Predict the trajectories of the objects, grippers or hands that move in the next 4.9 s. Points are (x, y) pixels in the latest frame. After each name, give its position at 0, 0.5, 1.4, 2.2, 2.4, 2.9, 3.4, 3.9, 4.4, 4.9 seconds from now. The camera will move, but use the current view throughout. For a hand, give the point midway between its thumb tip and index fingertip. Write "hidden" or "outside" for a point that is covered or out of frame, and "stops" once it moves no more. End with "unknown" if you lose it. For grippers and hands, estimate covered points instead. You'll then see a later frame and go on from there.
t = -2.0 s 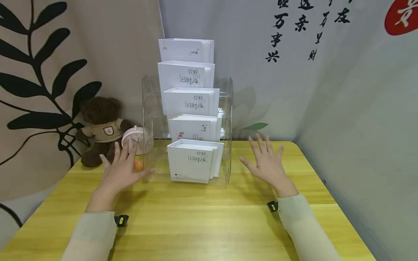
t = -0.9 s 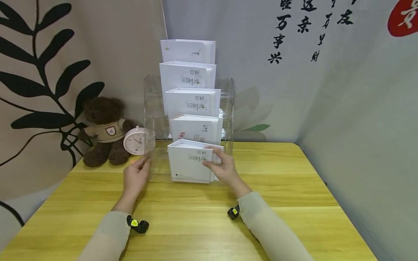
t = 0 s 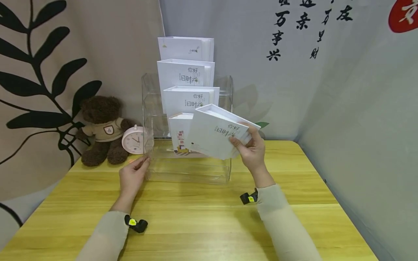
white album with Chinese lettering: (219, 133) (252, 119) (262, 138) (252, 144) (254, 151) (247, 159) (247, 154) (244, 153) stops
right hand: (229, 132) (264, 119) (270, 128) (267, 135) (267, 140) (255, 151) (256, 151) (253, 151) stops

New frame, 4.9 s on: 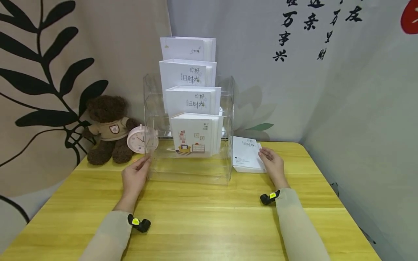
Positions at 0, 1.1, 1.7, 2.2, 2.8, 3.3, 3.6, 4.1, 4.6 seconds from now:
white album with furniture illustration: (195, 135) (195, 136) (196, 137) (196, 137) (194, 139) (191, 139) (187, 140) (185, 142) (204, 128)
right hand: (257, 149) (207, 124) (207, 128) (205, 128) (202, 132) (198, 134) (192, 139) (188, 144) (219, 127)

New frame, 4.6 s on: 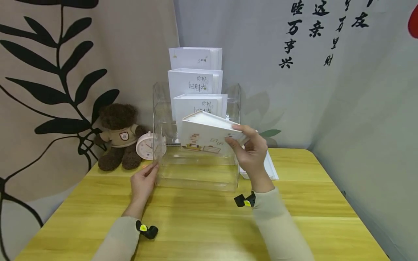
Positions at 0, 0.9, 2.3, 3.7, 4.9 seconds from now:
white album with furniture illustration: (210, 134) (297, 153) (305, 155) (287, 163) (286, 163)
right hand: (226, 133) (307, 145) (311, 162) (298, 168) (298, 167)

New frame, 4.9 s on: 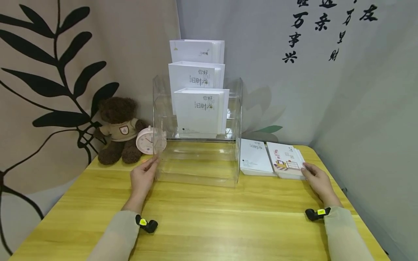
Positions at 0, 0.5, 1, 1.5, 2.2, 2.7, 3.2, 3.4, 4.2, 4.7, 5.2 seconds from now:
white album with Chinese lettering: (201, 112) (201, 112) (201, 112) (201, 112) (200, 116) (199, 118) (198, 120) (196, 121) (200, 123) (200, 122) (205, 122)
right hand: (299, 165) (296, 154) (240, 131) (220, 113) (217, 115) (217, 114) (211, 119) (206, 121) (209, 124) (209, 123) (223, 115)

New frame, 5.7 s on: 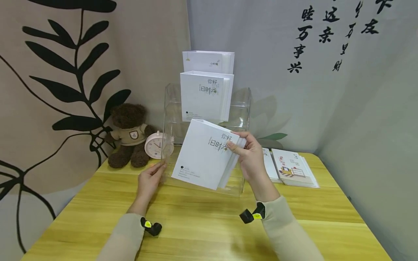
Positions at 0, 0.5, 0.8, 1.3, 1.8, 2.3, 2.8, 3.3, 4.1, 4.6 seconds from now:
white album with Chinese lettering: (208, 155) (207, 203) (217, 194) (200, 198) (191, 226) stops
right hand: (226, 139) (214, 173) (222, 168) (212, 173) (198, 199) (200, 197) (199, 196) (199, 193) (201, 190) (196, 193)

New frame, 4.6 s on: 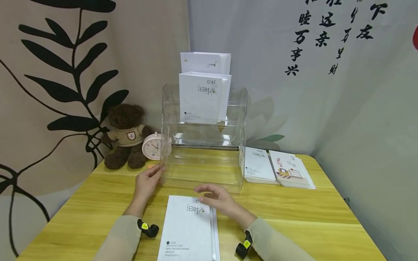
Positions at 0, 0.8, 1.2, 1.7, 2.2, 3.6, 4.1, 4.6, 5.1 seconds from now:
white album with Chinese lettering: (204, 98) (204, 98) (204, 99) (201, 101) (203, 102) (203, 139) (215, 160) (233, 193) (238, 218)
right hand: (194, 194) (226, 92) (215, 81) (206, 92) (210, 109) (222, 142) (238, 153) (250, 177) (248, 195)

